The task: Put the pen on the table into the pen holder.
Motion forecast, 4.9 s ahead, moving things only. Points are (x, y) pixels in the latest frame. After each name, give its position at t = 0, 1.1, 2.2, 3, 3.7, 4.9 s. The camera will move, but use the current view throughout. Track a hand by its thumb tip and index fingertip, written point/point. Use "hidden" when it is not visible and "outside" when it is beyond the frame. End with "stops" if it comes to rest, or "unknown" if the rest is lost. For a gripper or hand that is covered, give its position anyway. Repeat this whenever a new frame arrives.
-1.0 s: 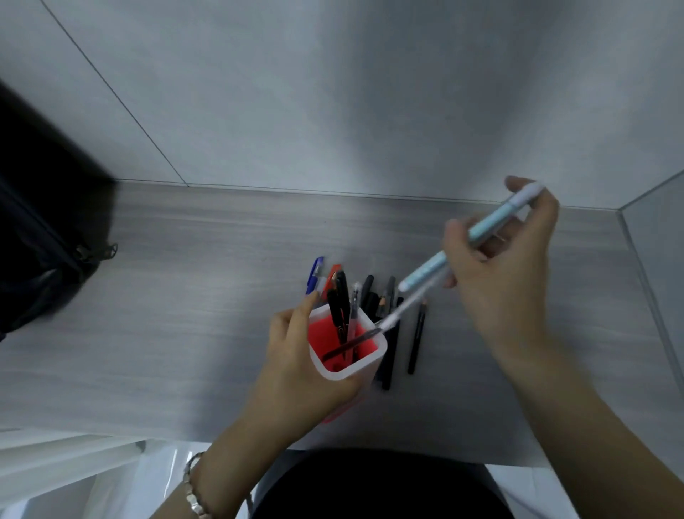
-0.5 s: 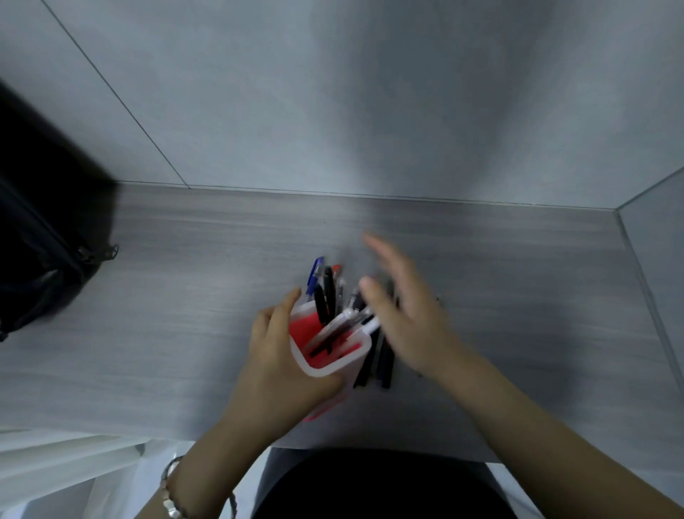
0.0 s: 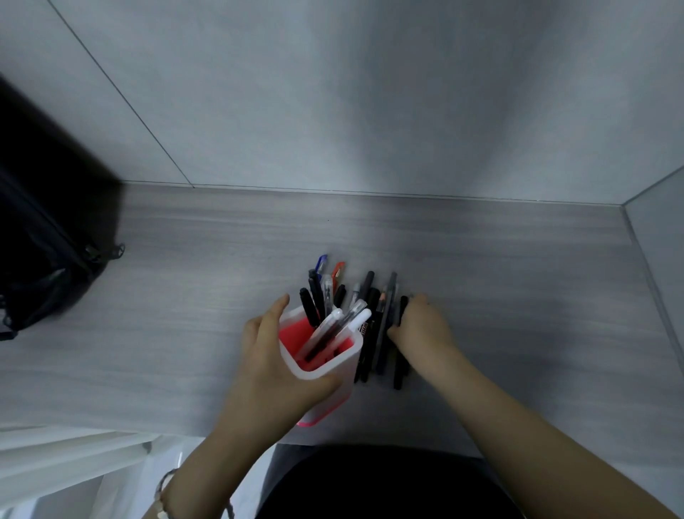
white and pink pen holder: (321, 362) (315, 359) (340, 353) (308, 337) (279, 343) (311, 332)
light blue pen and clear pen bunch: (331, 330) (319, 324) (348, 319) (330, 304) (295, 310) hidden
bunch of gray and black pens: (386, 321) (386, 321) (480, 274) (304, 300) (270, 307) (297, 289)
bunch of black markers: (369, 330) (369, 330) (369, 330) (369, 330) (386, 322) (334, 307)
left hand: (341, 375)/(291, 288) (332, 360)/(283, 280) (358, 359)/(317, 274) (340, 350)/(274, 275) (302, 353)/(244, 284) (341, 348)/(301, 266)
right hand: (393, 327)/(413, 307) (410, 259)/(417, 251) (478, 232)/(478, 241) (393, 260)/(401, 244) (380, 314)/(389, 289) (317, 300)/(310, 260)

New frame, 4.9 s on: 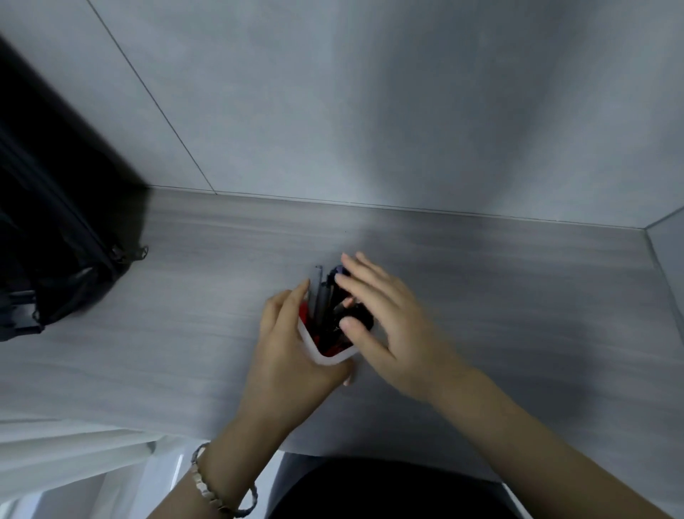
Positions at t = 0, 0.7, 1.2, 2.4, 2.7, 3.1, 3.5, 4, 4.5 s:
white and pink pen holder: (329, 342) (260, 344) (338, 342) (248, 341) (236, 336) (296, 322) (338, 326) (302, 263) (272, 218)
bunch of gray and black pens: (320, 300) (228, 307) hidden hidden hidden hidden hidden hidden hidden
bunch of black markers: (353, 319) (269, 319) (349, 331) (254, 310) (246, 307) (307, 306) (310, 278) (312, 241) hidden
bunch of red, peach and black pens: (348, 375) (357, 321) (410, 260) (229, 310) (221, 308) (284, 300) (332, 297) (289, 232) (262, 179)
blue pen and gray pen bunch: (339, 281) (339, 281) (339, 281) (339, 281) (324, 314) (387, 200) (351, 278) (293, 211) (238, 164)
left hand: (357, 360)/(322, 277) (286, 356)/(236, 289) (350, 367)/(322, 290) (273, 350)/(237, 295) (265, 350)/(223, 291) (312, 345)/(286, 285) (360, 347)/(339, 274) (315, 276)/(294, 227) (257, 228)/(271, 195)
right hand: (339, 311)/(332, 271) (350, 314)/(360, 288) (374, 260)/(394, 240) (319, 284)/(349, 259) (334, 295)/(340, 257) (398, 204)/(461, 127) (362, 276)/(352, 265) (379, 268)/(373, 254) (395, 280)/(389, 273)

